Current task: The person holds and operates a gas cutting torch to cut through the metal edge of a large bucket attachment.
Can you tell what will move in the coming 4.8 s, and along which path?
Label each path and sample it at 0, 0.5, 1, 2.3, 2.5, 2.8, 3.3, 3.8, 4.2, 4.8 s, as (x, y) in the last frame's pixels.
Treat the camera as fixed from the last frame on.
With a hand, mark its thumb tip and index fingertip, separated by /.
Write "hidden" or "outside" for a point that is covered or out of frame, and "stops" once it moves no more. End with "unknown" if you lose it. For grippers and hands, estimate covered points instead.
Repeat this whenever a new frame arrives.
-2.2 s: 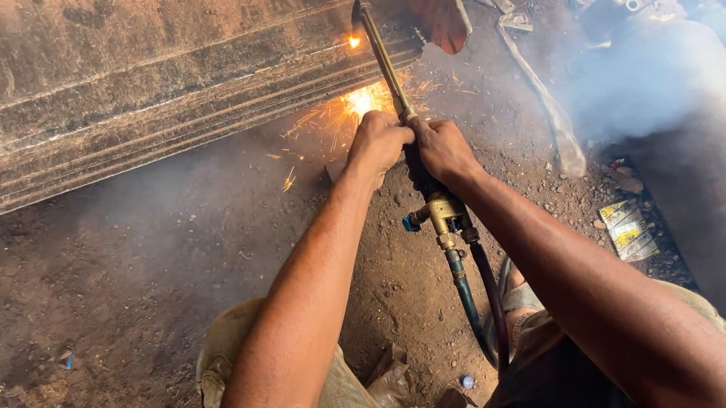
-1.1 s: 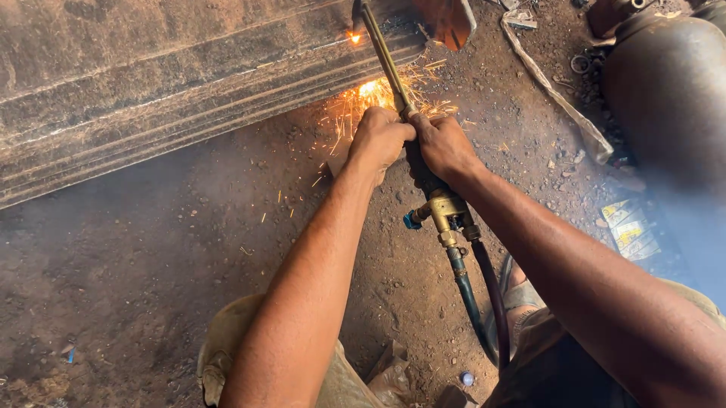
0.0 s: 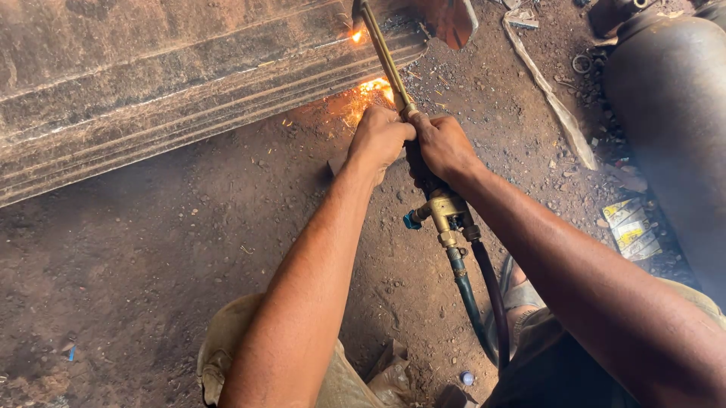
left hand: (412, 133)/(411, 135) (412, 134)/(408, 138) (412, 134)/(407, 139) (413, 138)/(412, 151) stops

